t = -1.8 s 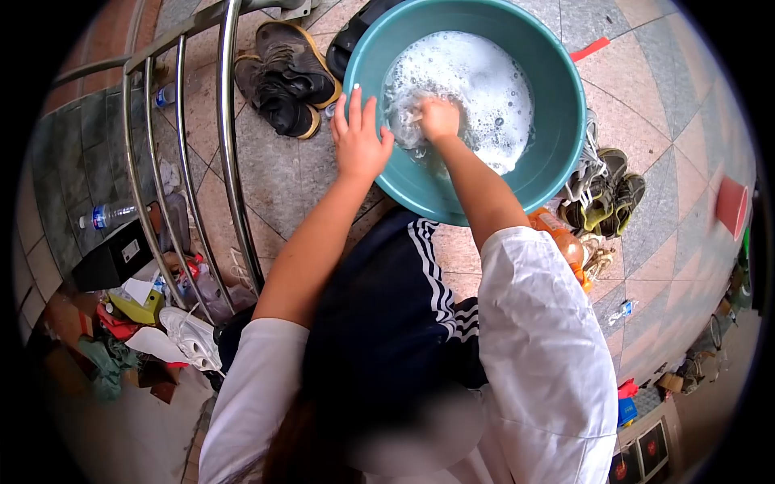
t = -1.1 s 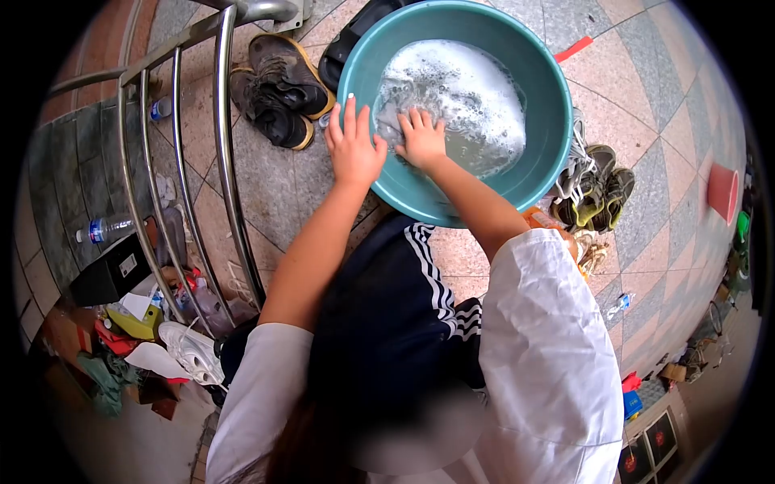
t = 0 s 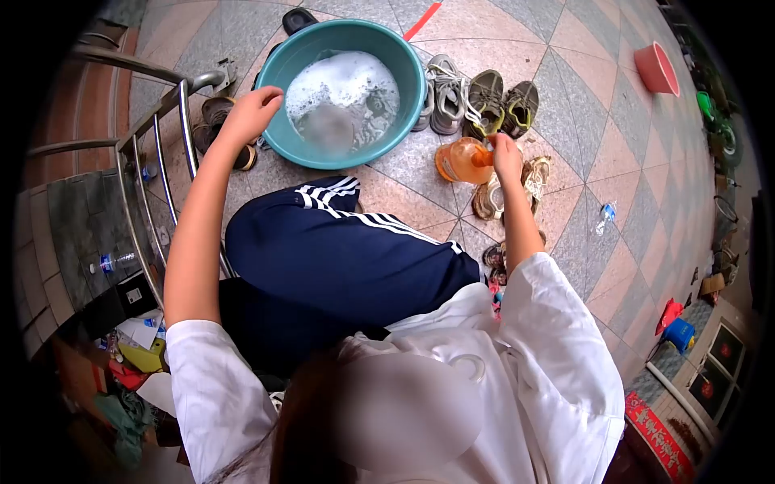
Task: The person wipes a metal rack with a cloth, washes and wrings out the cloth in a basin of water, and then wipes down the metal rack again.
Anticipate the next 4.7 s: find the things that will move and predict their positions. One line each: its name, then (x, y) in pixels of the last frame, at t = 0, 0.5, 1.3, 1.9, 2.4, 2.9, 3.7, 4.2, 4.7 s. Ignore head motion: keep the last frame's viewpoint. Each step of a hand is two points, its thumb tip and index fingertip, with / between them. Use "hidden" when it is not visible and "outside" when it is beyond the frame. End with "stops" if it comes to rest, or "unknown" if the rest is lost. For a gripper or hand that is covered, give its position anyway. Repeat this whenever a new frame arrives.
left hand: (280, 99)/(280, 92) (428, 135)/(431, 134) (476, 192)/(487, 157) (456, 187)/(449, 154) (169, 341)/(160, 328) (180, 335)/(181, 331) (188, 328)/(189, 318) (198, 353)/(196, 341) (195, 333)/(196, 324)
right hand: (499, 133)/(490, 137) (471, 124)/(477, 131) (480, 128)/(485, 135) (529, 131)/(516, 126) (295, 91)/(272, 107) (176, 303)/(177, 301) (210, 310)/(211, 296) (201, 299)/(207, 285) (207, 292)/(205, 282)

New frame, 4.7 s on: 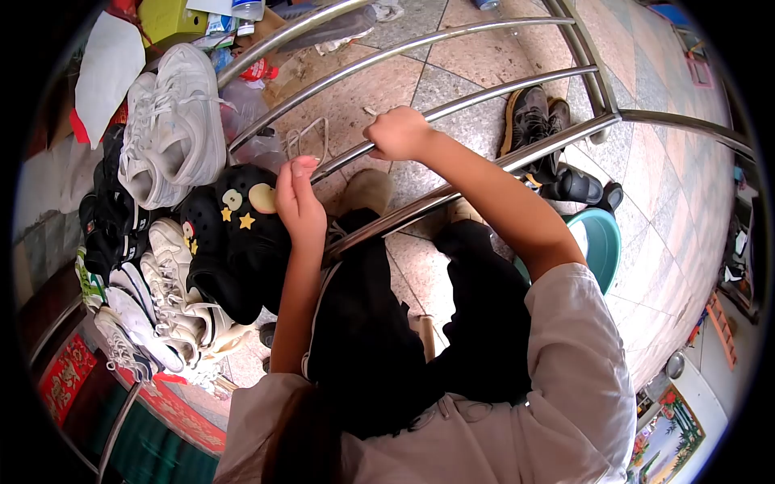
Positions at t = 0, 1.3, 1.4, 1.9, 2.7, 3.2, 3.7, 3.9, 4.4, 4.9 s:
left hand: (295, 165)/(312, 158) (355, 113)/(347, 122) (367, 115)/(357, 124) (382, 122)/(369, 132) (387, 120)/(375, 129) (389, 121)/(377, 128) (386, 124)/(376, 127) (386, 126)/(376, 126) (338, 139)/(340, 126) (282, 160)/(298, 150)
right hand: (365, 156)/(379, 146) (414, 138)/(431, 119) (474, 99)/(489, 94) (417, 117)/(438, 117) (487, 85)/(503, 94) (544, 61)/(550, 74) (437, 108)/(458, 112) (508, 76)/(521, 83) (326, 172)/(338, 169) (414, 114)/(435, 111)

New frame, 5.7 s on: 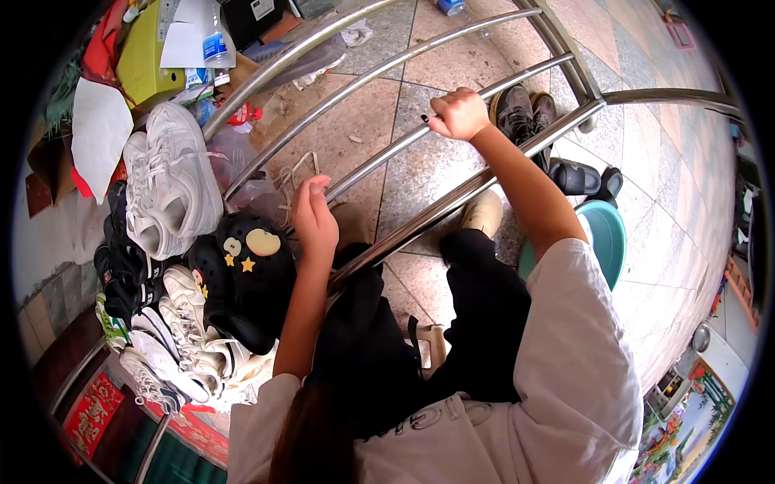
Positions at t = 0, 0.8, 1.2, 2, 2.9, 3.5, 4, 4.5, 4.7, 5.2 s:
left hand: (313, 185)/(324, 180) (333, 172)/(338, 168) (354, 171)/(348, 173) (358, 181)/(347, 166) (355, 184)/(343, 164) (352, 184)/(342, 164) (355, 183)/(343, 163) (277, 183)/(259, 162) (218, 212)/(222, 193) (230, 222)/(244, 202)
right hand: (426, 119)/(445, 113) (395, 144)/(421, 134) (473, 89)/(492, 89) (437, 119)/(438, 117) (450, 113)/(459, 103) (551, 67)/(553, 64) (395, 161)/(404, 151) (340, 197)/(345, 191) (297, 226)/(302, 223) (336, 196)/(339, 193)

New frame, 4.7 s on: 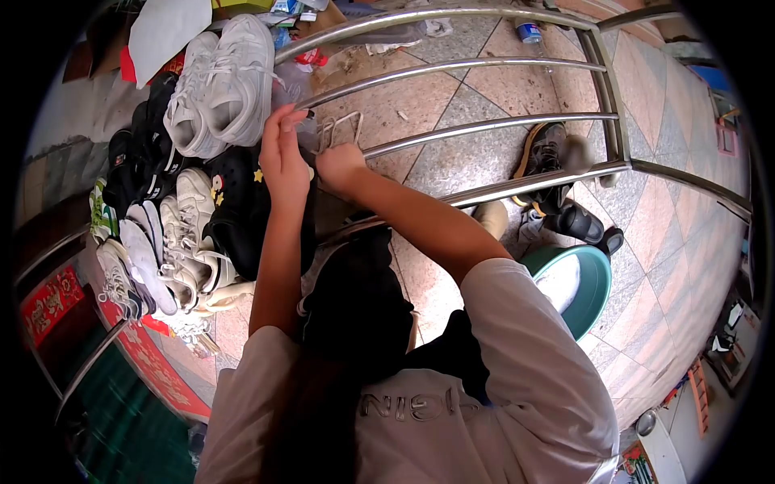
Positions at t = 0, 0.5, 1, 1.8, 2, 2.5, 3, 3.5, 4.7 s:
gray cloth: hidden hidden hidden hidden (526, 293) (526, 293) (537, 289) (536, 279) (525, 283)
left hand: (285, 120)/(292, 106) (289, 134)/(306, 123) (302, 137)/(315, 130) (351, 140)/(359, 134) (420, 158)/(419, 148) (571, 286)/(580, 276) (540, 289)/(552, 273) (544, 280)/(552, 264) (544, 277)/(541, 264)
right hand: (331, 169)/(335, 169) (377, 155)/(380, 154) (361, 171)/(368, 162) (456, 163)/(445, 130) (564, 228)/(586, 211) (522, 306)/(541, 307) (528, 295)/(542, 297) (527, 284)/(539, 287) (525, 294)/(534, 298)

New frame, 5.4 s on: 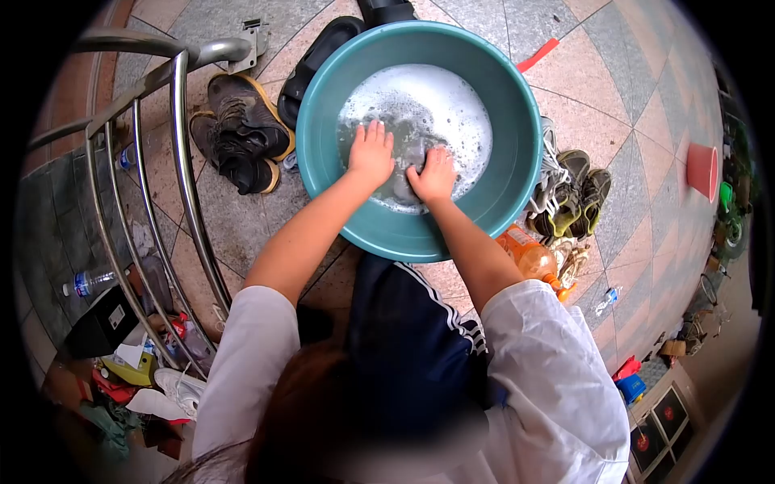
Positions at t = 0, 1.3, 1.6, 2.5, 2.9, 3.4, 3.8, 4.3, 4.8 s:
gray cloth: (414, 157) (390, 144) (404, 130) (401, 135) (422, 151) (412, 149) (431, 150) (426, 146) (430, 154)
left hand: (391, 157)/(388, 131) (364, 183)/(362, 160) (363, 184)/(359, 161) (362, 186)/(359, 156) (402, 186)/(399, 136) (433, 145)/(412, 111) (448, 169)/(432, 131) (446, 177)/(444, 162) (458, 184)/(458, 154)
right hand: (410, 169)/(429, 151) (379, 165)/(388, 149) (403, 127)/(415, 99) (415, 120)/(417, 111) (452, 133)/(426, 120) (425, 137)/(402, 130) (445, 134)/(420, 131) (444, 135)/(420, 133) (448, 133)/(426, 132)

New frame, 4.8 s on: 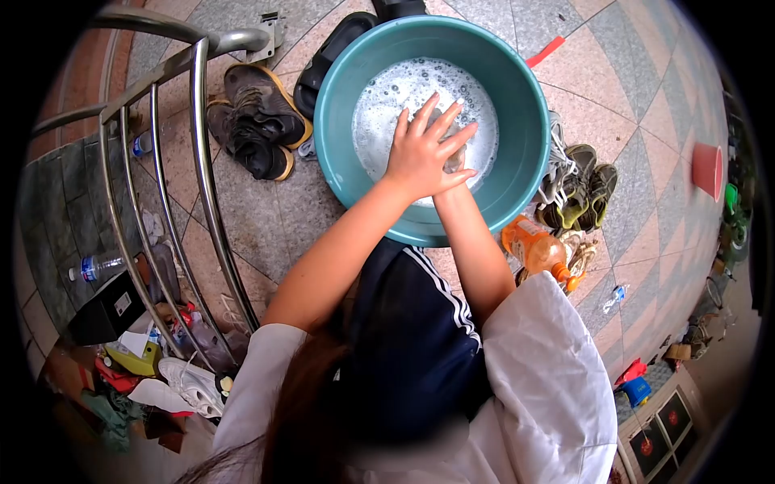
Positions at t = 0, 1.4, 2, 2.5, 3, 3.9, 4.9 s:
gray cloth: (443, 139) (288, 204) (219, 379) (223, 373) (178, 291) (146, 195) (144, 135)
left hand: (471, 165)/(471, 135) (186, 354)/(169, 331) (213, 403)/(207, 399) (228, 383)/(217, 380) (226, 363)/(206, 359) (218, 313)/(208, 311) (219, 315)/(207, 313)
right hand: (460, 120)/(440, 119) (271, 181)/(264, 181) (227, 382)/(206, 374) (232, 374)/(213, 369) (187, 298)/(169, 283) (155, 204)/(136, 185) (153, 148)/(139, 125)

